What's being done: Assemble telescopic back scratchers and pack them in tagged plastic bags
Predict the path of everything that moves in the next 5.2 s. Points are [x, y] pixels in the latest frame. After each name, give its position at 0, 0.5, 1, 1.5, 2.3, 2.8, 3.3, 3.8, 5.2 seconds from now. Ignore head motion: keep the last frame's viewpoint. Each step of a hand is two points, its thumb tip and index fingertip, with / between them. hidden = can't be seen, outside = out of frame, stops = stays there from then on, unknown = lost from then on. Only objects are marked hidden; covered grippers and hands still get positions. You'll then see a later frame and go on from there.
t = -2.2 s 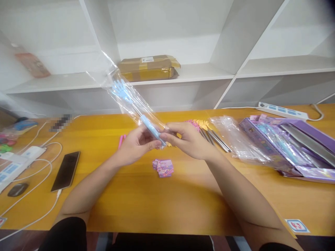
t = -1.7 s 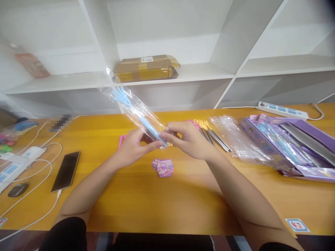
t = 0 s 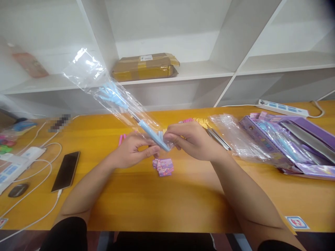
blue back scratcher in clear plastic bag: [128, 110] [130, 111] [137, 122] [149, 161] [151, 164] [152, 164] [155, 167] stops
purple paper tag: [165, 167] [165, 167] [165, 167] [165, 167] [167, 163] [158, 144] [152, 141] [153, 143] [156, 139]
left hand: [160, 149]/[160, 158] [159, 149]/[158, 158] [136, 115]/[143, 115] [146, 138]/[143, 136] [149, 139]/[145, 142] [153, 137]/[147, 143] [154, 132]/[149, 144] [154, 133]/[148, 145] [155, 133]/[151, 144]
right hand: [165, 135]/[171, 147] [167, 137]/[171, 147] [159, 144]/[163, 149] [165, 178]/[167, 174] [170, 166]/[173, 161] [162, 146]/[165, 146] [158, 140]/[158, 143] [156, 142]/[159, 145] [158, 140]/[158, 141]

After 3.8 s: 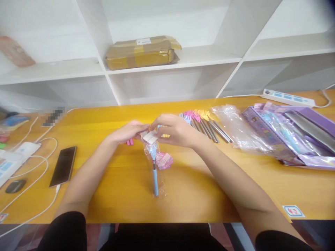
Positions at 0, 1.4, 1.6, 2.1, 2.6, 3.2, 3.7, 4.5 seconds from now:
blue back scratcher in clear plastic bag: [154, 162] [156, 163] [157, 160] [155, 158] [156, 154] [158, 158] [157, 160] [157, 162]
purple paper tag: [151, 137] [155, 134] [156, 128] [166, 117] [166, 121] [166, 127] [168, 123] [157, 120]
left hand: [152, 127]/[146, 139] [153, 126]/[150, 137] [156, 141]/[156, 135] [154, 128]/[148, 132] [153, 122]/[148, 132] [155, 124]/[149, 135] [158, 123]/[155, 131] [149, 117]/[151, 128]
right hand: [155, 135]/[158, 139] [157, 134]/[157, 135] [160, 130]/[161, 130] [166, 123]/[164, 119] [158, 128]/[155, 125] [162, 127]/[159, 129] [161, 124]/[160, 125] [156, 119]/[161, 115]

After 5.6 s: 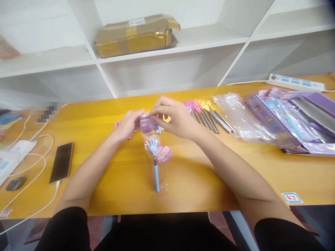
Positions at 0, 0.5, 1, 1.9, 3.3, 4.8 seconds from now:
blue back scratcher in clear plastic bag: [155, 158] [155, 157] [155, 157] [155, 154] [148, 156] hidden
right hand: [153, 117]/[149, 119] [154, 120]/[152, 124] [151, 117]/[155, 118] [155, 124]/[153, 125] [162, 125]/[154, 123] unknown

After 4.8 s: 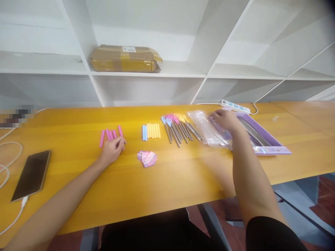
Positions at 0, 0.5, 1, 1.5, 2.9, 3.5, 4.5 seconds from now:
light blue handle sleeve: [143, 132] [143, 132] [142, 132] [136, 124] [123, 111] [125, 110] [116, 110]
telescopic back scratcher with blue claw: [173, 130] [173, 130] [177, 134] [184, 105] [183, 97] [184, 99] [169, 103]
left hand: [123, 141]/[125, 146] [135, 141]/[136, 141] [142, 135]/[140, 134] [130, 128]/[130, 133] [112, 115]/[120, 112] [114, 115]/[122, 108] [105, 115]/[113, 110]

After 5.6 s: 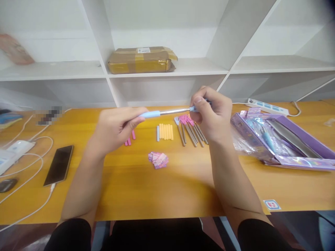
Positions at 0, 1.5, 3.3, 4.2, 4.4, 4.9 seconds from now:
light blue handle sleeve: [149, 115] [140, 112] [53, 106] [74, 107] [73, 106] [96, 112]
telescopic back scratcher with blue claw: [179, 111] [161, 110] [169, 94] [167, 96] [166, 96] [146, 115]
left hand: [143, 119]/[148, 117] [140, 116]/[135, 119] [51, 106]/[47, 114] [69, 108]/[69, 115] [66, 107]/[67, 115] unknown
right hand: [194, 95]/[194, 109] [177, 113]/[165, 108] unknown

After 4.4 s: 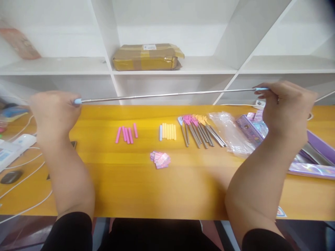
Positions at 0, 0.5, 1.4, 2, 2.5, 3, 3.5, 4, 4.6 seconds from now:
light blue handle sleeve: [77, 102] [100, 108] [140, 120] [73, 99] [62, 100] [65, 100] [63, 100] [100, 111] [141, 122]
telescopic back scratcher with blue claw: [172, 94] [150, 113] [152, 119] [164, 92] [167, 92] [169, 93] [168, 93] [170, 95] [154, 122]
right hand: [267, 94]/[253, 91] [172, 112]/[159, 113] [169, 120]/[162, 120] [247, 88]/[225, 94] [275, 92]/[258, 84] [269, 92]/[268, 76] [268, 91]/[274, 84] [252, 85]/[251, 90] [169, 120]/[168, 125]

